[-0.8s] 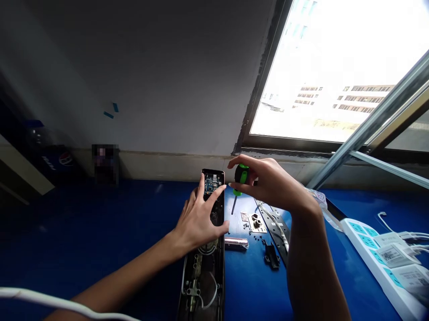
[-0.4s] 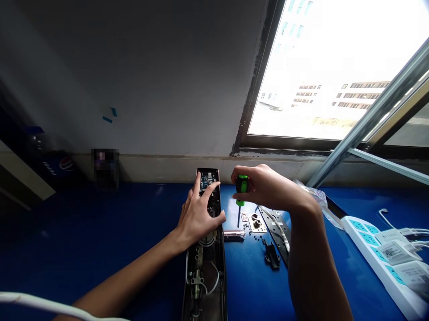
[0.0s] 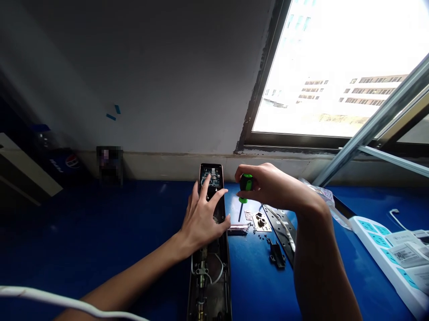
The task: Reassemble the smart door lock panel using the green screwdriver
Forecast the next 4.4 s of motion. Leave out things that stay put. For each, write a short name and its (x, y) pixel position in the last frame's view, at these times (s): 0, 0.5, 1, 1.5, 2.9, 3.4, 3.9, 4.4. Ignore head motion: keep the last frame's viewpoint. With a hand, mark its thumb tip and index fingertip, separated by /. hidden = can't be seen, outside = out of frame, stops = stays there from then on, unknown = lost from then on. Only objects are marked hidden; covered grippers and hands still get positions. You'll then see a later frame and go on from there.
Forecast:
green and black screwdriver: (244, 192) (238, 195) (254, 188) (268, 186) (259, 190) (235, 229) (240, 249) (240, 249)
smart door lock panel with handle: (210, 241) (211, 242) (211, 238) (211, 231) (210, 230) (208, 229) (211, 223) (211, 223)
left hand: (226, 217)/(226, 191) (228, 219)/(230, 200) (226, 214)/(230, 201) (223, 208)/(228, 197) (234, 219)/(237, 212) (218, 224)/(221, 211) (214, 223)/(218, 214) (209, 218)/(207, 221)
right hand: (239, 197)/(239, 187) (235, 197)/(233, 189) (250, 188)/(247, 178) (259, 186)/(256, 175) (251, 190)/(251, 191) (234, 234)/(225, 225) (234, 213)/(234, 215) (222, 226)/(234, 238)

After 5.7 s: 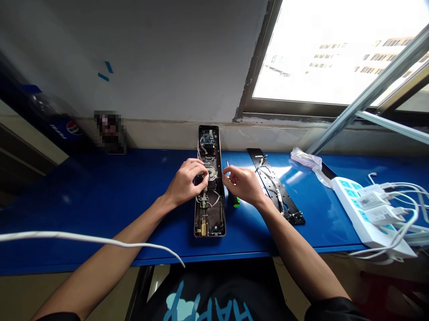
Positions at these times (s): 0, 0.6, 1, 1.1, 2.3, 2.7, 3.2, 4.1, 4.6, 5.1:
green and black screwdriver: (235, 197) (235, 197) (235, 197) (235, 197) (238, 164) (239, 161) (239, 161) (256, 135) (260, 137) (260, 139)
smart door lock panel with handle: (210, 177) (210, 177) (210, 177) (210, 177) (205, 186) (208, 203) (220, 217) (223, 220) (224, 209) (224, 209)
left hand: (207, 176)/(209, 177) (208, 176)/(210, 177) (208, 175)/(209, 177) (208, 176)/(210, 177) (202, 167)/(195, 146) (209, 174)/(192, 144) (220, 192)/(201, 148) (238, 154)/(241, 148) (241, 152)/(244, 150) (239, 155)/(243, 151)
right hand: (225, 177)/(223, 178) (225, 176)/(223, 178) (225, 177)/(223, 178) (225, 177)/(223, 178) (236, 166)/(239, 166) (236, 165)/(239, 164) (237, 164)/(240, 162) (252, 136)/(257, 131) (254, 140)/(253, 133) (253, 144)/(252, 138)

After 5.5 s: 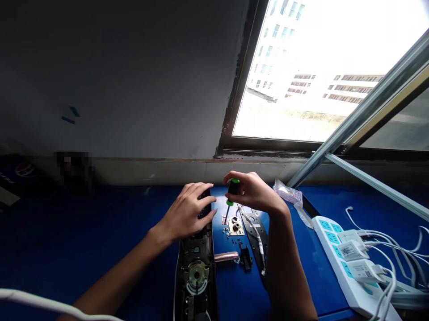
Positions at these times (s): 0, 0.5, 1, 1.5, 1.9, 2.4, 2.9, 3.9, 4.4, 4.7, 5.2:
green and black screwdriver: (231, 194) (228, 198) (228, 199) (226, 198) (232, 189) (240, 178) (235, 175) (235, 177) (232, 172) (217, 160) (193, 172)
left hand: (215, 209)/(217, 202) (218, 214)/(220, 206) (215, 215)/(221, 207) (213, 217)/(218, 215) (204, 211)/(209, 209) (188, 209)/(194, 208) (193, 205)/(194, 206) (192, 208)/(195, 203) (193, 201)/(199, 192) (191, 195)/(196, 185) (181, 205)/(202, 194)
right hand: (228, 196)/(225, 188) (225, 199)/(222, 191) (224, 200)/(220, 191) (223, 200)/(218, 192) (227, 186)/(222, 172) (238, 162)/(248, 152) (234, 160)/(245, 154) (233, 160)/(243, 163) (226, 165)/(244, 150) (214, 170)/(235, 133) (192, 186)/(201, 145)

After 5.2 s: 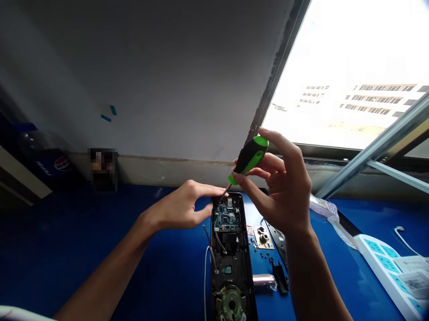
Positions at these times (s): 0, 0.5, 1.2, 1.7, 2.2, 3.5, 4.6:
green and black screwdriver: (244, 165) (234, 171) (253, 168) (264, 164) (269, 165) (234, 173) (246, 177)
left hand: (213, 206)/(237, 195) (216, 212)/(233, 198) (221, 212)/(227, 199) (224, 207)/(227, 202) (221, 208)/(227, 203) (219, 221)/(228, 190) (227, 212)/(229, 189)
right hand: (238, 182)/(262, 132) (233, 187)/(246, 142) (247, 183)/(276, 137) (255, 178)/(293, 134) (258, 181)/(297, 131) (230, 191)/(247, 146) (258, 173)/(250, 148)

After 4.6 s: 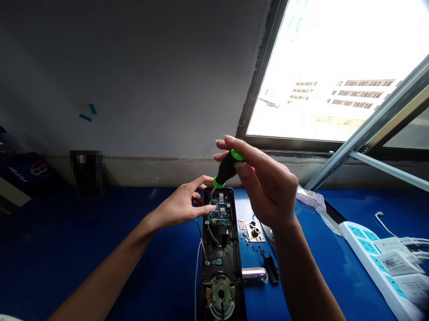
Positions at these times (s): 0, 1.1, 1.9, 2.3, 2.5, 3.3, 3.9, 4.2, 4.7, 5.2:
green and black screwdriver: (225, 172) (224, 173) (212, 173) (217, 170) (230, 166) (243, 166) (272, 175) (261, 195) (248, 198) (272, 176)
left hand: (216, 208)/(218, 186) (221, 204)/(219, 186) (220, 204)/(219, 188) (218, 201)/(216, 184) (216, 202)/(214, 184) (215, 189)/(208, 184) (212, 184)/(213, 182) (237, 220)/(241, 211) (237, 222)/(241, 217) (222, 202)/(231, 197)
right hand: (238, 168)/(226, 142) (236, 172)/(225, 145) (219, 177)/(207, 146) (214, 179)/(209, 147) (226, 176)/(232, 137) (236, 178)/(245, 139) (258, 177)/(268, 145) (254, 196)/(255, 181) (242, 200)/(243, 186) (265, 166)/(269, 147)

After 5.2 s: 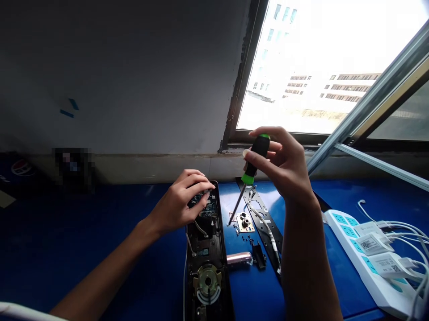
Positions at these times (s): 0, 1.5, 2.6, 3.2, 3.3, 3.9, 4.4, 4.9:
green and black screwdriver: (252, 168) (255, 156) (258, 159) (254, 156) (255, 161) (239, 179) (230, 185) (227, 187)
left hand: (208, 195)/(217, 189) (213, 206)/(209, 207) (210, 202)/(207, 204) (213, 204)/(209, 204) (216, 207)/(213, 204) (215, 224)/(215, 199) stops
right hand: (244, 157)/(249, 139) (252, 144)/(269, 125) (255, 143)/(278, 127) (246, 158)/(276, 113) (243, 167)/(278, 120) (229, 191)/(243, 153) (230, 191)/(228, 156) (237, 185)/(228, 162)

